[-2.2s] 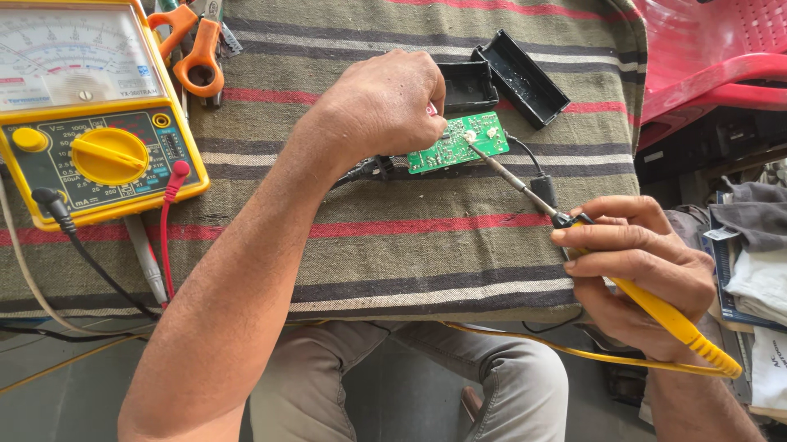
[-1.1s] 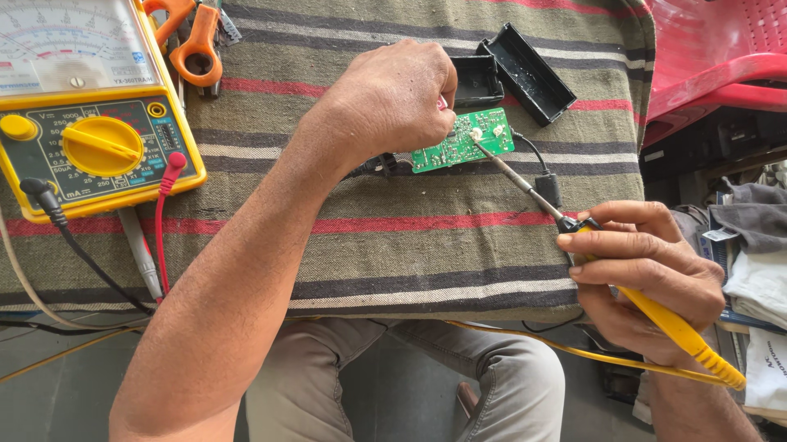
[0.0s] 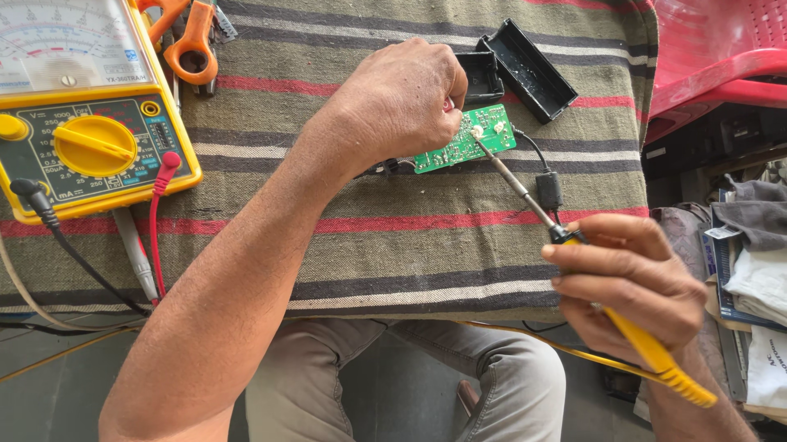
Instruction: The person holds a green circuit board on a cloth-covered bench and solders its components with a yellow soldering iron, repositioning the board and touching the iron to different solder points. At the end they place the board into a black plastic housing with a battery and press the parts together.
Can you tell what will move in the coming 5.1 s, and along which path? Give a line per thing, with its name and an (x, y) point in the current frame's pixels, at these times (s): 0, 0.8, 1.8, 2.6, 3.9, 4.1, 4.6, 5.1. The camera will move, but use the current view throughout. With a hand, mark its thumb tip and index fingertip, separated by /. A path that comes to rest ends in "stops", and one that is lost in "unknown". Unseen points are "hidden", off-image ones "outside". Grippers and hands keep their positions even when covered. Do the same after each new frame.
yellow soldering iron: (578, 252) (585, 248) (585, 247) (585, 244) (643, 237) (636, 236) (627, 222) (626, 221)
right hand: (559, 275)/(564, 277) (564, 273)/(573, 275) (566, 271)/(574, 275) (569, 267)/(577, 272) (697, 243)/(671, 237) (696, 231)/(661, 237) (683, 209)/(647, 218) (677, 209)/(648, 214)

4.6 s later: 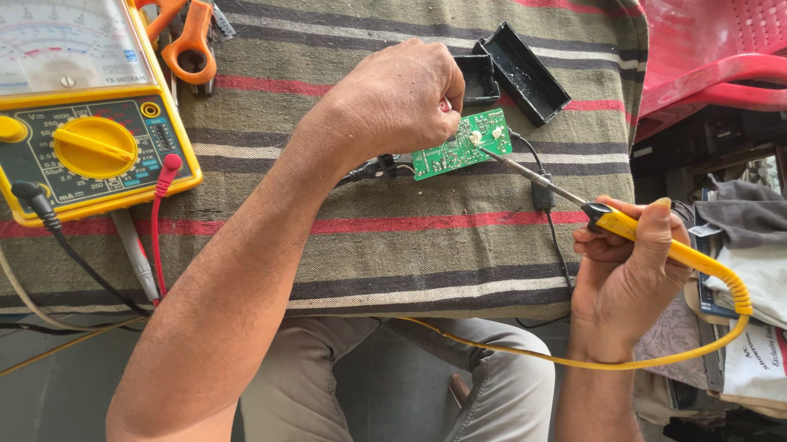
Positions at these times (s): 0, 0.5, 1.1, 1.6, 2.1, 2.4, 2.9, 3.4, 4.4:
yellow soldering iron: (615, 222) (614, 221) (612, 223) (607, 229) (614, 232) (614, 233) (601, 230) (582, 223) (622, 138)
small red and white box: (445, 106) (447, 105) (448, 107) (443, 107) (439, 103) (427, 82) hidden hidden hidden
left hand: (443, 118)/(451, 119) (443, 115)/(451, 116) (440, 118)/(449, 121) (440, 118)/(447, 120) (437, 116)/(443, 117) (430, 94)/(433, 95) (398, 28)/(377, 39) (365, 41)/(340, 31) (387, 41)/(386, 39)
right hand: (668, 210)/(634, 218) (663, 210)/(635, 215) (657, 212)/(634, 218) (663, 234)/(634, 233) (670, 233)/(638, 236) (668, 236)/(636, 237) (649, 229)/(624, 230) (621, 220)/(603, 222) (624, 180)/(635, 154)

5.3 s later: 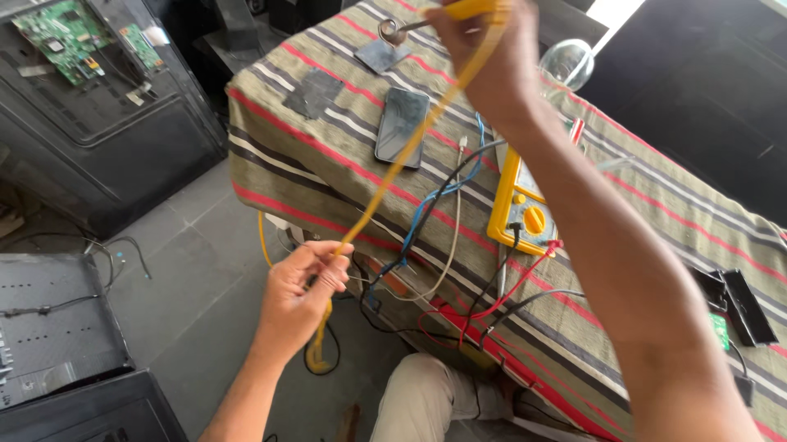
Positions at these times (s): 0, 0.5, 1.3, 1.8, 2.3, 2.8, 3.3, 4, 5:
green circuit board with cables: (718, 331) (718, 331) (718, 331) (687, 326) (689, 325) (710, 342) (726, 328) (717, 309) (681, 302)
black plastic housing half: (706, 290) (706, 290) (706, 290) (706, 290) (664, 280) (641, 299) (638, 296) (637, 318) (636, 322)
left hand: (347, 266)/(353, 252) (336, 225)/(334, 210) (438, 271)/(440, 255) (665, 253)/(692, 232) (629, 289)/(660, 239) (592, 308)/(635, 259) (609, 283)/(610, 258) (635, 282)/(627, 284) (590, 297)/(613, 265)

